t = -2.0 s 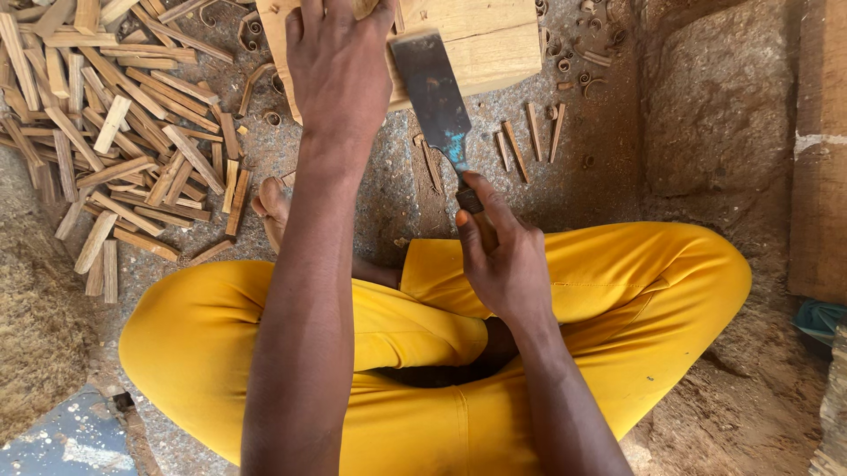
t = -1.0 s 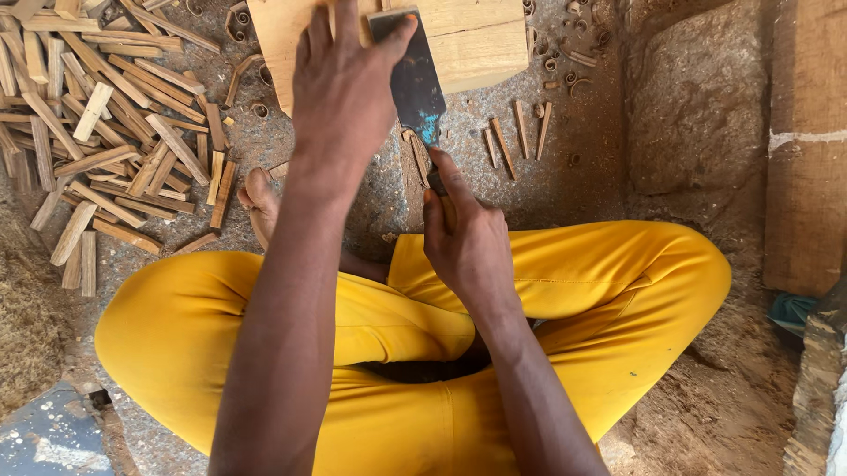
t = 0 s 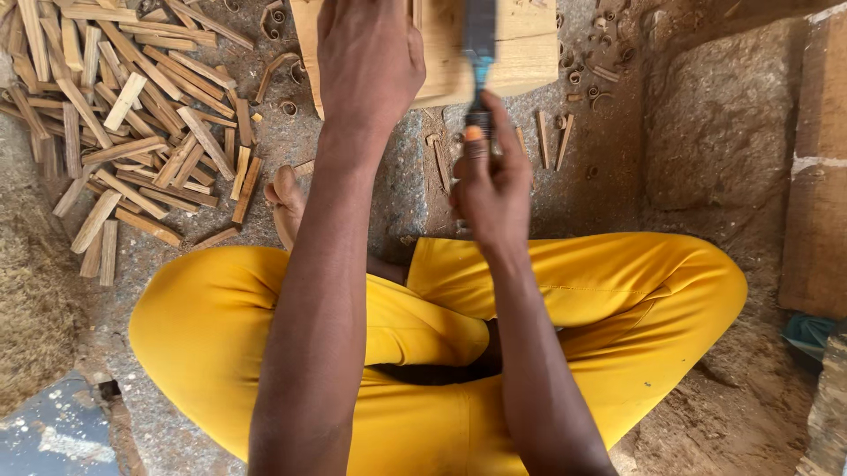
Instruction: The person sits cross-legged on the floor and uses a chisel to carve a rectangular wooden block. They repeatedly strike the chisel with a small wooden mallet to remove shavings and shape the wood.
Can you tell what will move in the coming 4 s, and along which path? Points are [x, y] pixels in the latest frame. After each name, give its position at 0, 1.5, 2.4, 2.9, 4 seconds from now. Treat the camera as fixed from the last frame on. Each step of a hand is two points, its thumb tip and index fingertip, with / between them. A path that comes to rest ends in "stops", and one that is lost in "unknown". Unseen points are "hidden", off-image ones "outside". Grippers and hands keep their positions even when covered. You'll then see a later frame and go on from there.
wide chisel with blue-marked blade: [480, 66] [481, 145] [460, 147] [456, 142] [439, 51]
left hand: [408, 27]/outside [407, 40]/outside [386, 58]/[412, 19] [386, 51]/[411, 24] [405, 45]/outside
right hand: [470, 134]/[477, 94] [481, 214]/[493, 175] [462, 220]/[475, 180] [457, 215]/[472, 174] [437, 134]/[451, 88]

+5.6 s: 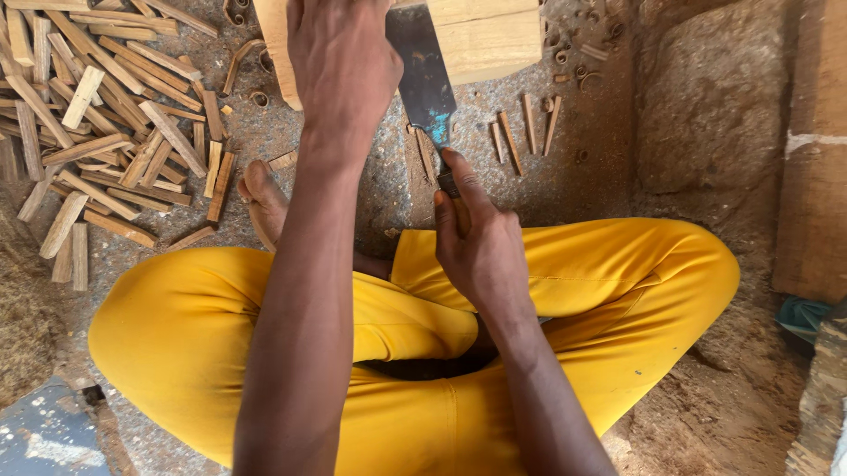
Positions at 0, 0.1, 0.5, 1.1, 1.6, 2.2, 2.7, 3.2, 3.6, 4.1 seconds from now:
wide chisel with blue-marked blade: [437, 122] [430, 125] [415, 91] [455, 60] [455, 123] [453, 135] stops
right hand: [440, 200]/[446, 155] [434, 193]/[444, 144] [417, 154]/[427, 103] [440, 132]/[458, 92] [456, 196]/[472, 159] [446, 214]/[466, 166] [446, 213]/[464, 165] [444, 215]/[463, 165] [444, 213]/[462, 164] [449, 207]/[464, 165]

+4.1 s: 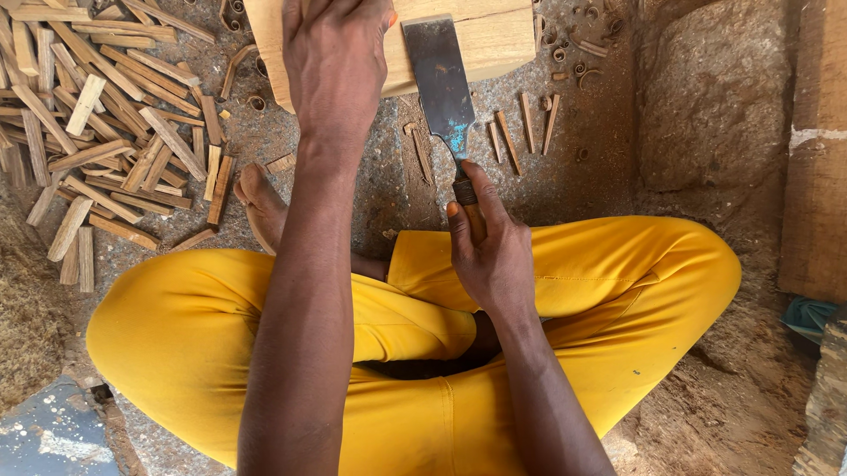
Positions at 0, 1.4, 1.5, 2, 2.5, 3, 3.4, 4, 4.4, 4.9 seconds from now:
wide chisel with blue-marked blade: [454, 131] [423, 100] [421, 81] [416, 36] [466, 130] [451, 129] [439, 103] [404, 39] [439, 50] [474, 134]
left hand: [381, 19]/outside [411, 70]/[428, 43] [409, 63]/[422, 32] [366, 19]/outside [384, 27]/[373, 5] [349, 29]/outside [369, 44]/outside [372, 40]/outside [365, 26]/outside [382, 18]/outside
right hand: [452, 206]/[467, 164] [424, 181]/[435, 128] [421, 173]/[433, 121] [421, 120]/[437, 73] [465, 202]/[481, 166] [451, 203]/[465, 160] [446, 182]/[451, 138] [412, 121]/[420, 72] [438, 128]/[444, 86] [470, 201]/[487, 165]

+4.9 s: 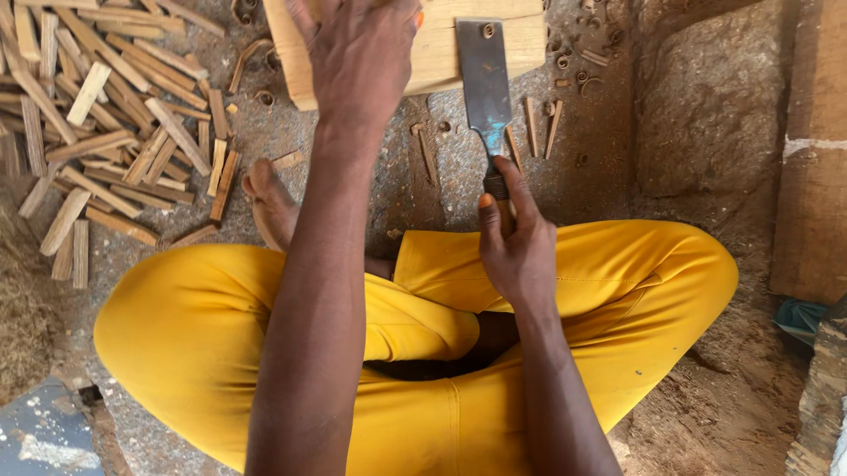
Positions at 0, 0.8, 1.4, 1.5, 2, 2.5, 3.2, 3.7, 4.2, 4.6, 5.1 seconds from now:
wide chisel with blue-marked blade: [491, 132] [504, 109] [385, 61] [380, 49] [595, 45] [484, 136] [467, 127] [467, 130] [468, 128] [463, 122] [474, 129]
thin shaved wooden stick: hidden hidden hidden hidden hidden hidden [392, 10] [439, 7] [506, 53] [524, 92] [547, 121]
right hand: [486, 197]/[502, 163] [507, 179]/[515, 132] [409, 133]/[404, 93] [414, 120]/[409, 81] [566, 107]/[580, 73] [490, 207]/[498, 169] [462, 202]/[476, 154] [461, 202]/[476, 153] [461, 202]/[474, 152] [462, 209]/[474, 164] [466, 210]/[486, 150]

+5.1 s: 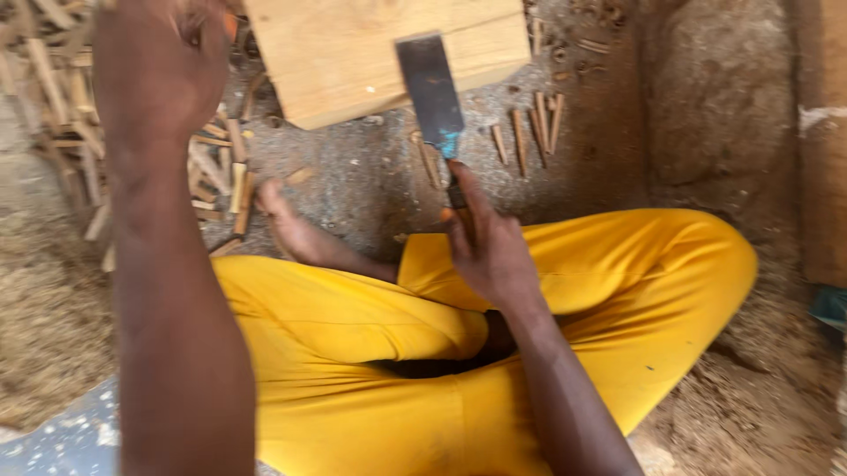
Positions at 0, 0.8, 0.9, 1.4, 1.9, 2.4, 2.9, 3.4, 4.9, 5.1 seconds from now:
wide chisel with blue-marked blade: [446, 138] [435, 137] [434, 137] [435, 136] [438, 135] [438, 132] [440, 129] [438, 130] [427, 123] [426, 121]
pale rough-cut wooden stick: [196, 99] [204, 104] [204, 99] [255, 9] [316, 3] outside [382, 3] [375, 7] hidden hidden
left hand: [224, 31]/[208, 37] [198, 119]/[206, 94] [200, 112]/[210, 96] outside outside outside outside [356, 19]/[370, 4] unknown
right hand: [447, 216]/[459, 156] [435, 213]/[448, 160] [434, 212]/[447, 157] [436, 212]/[448, 157] [438, 211]/[452, 156] [441, 207]/[452, 156] [443, 202]/[458, 158] [444, 203]/[457, 158] [436, 192]/[448, 150] [435, 191]/[445, 150]

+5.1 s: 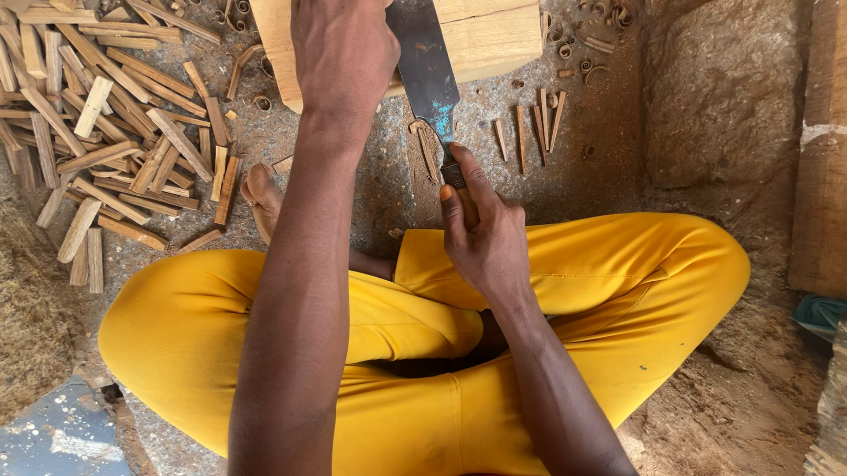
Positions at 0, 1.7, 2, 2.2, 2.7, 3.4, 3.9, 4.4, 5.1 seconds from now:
wide chisel with blue-marked blade: [441, 115] [442, 112] [438, 110] [429, 94] [414, 78] [413, 57] [423, 30] [430, 95] [429, 81]
left hand: [369, 17]/outside [373, 22]/[370, 24] [392, 48]/[406, 4] [439, 110]/[442, 70] [423, 74]/[434, 40] [419, 56]/[434, 16] [433, 53]/[450, 11] [460, 94]/[478, 42] [493, 64]/[535, 36]
right hand: [445, 190]/[458, 147] [449, 186]/[459, 141] [446, 183]/[458, 134] [443, 192]/[464, 135] [431, 158]/[432, 128] [416, 149]/[428, 139] [431, 119]/[440, 111] [440, 188]/[447, 174] [437, 161]/[444, 167]

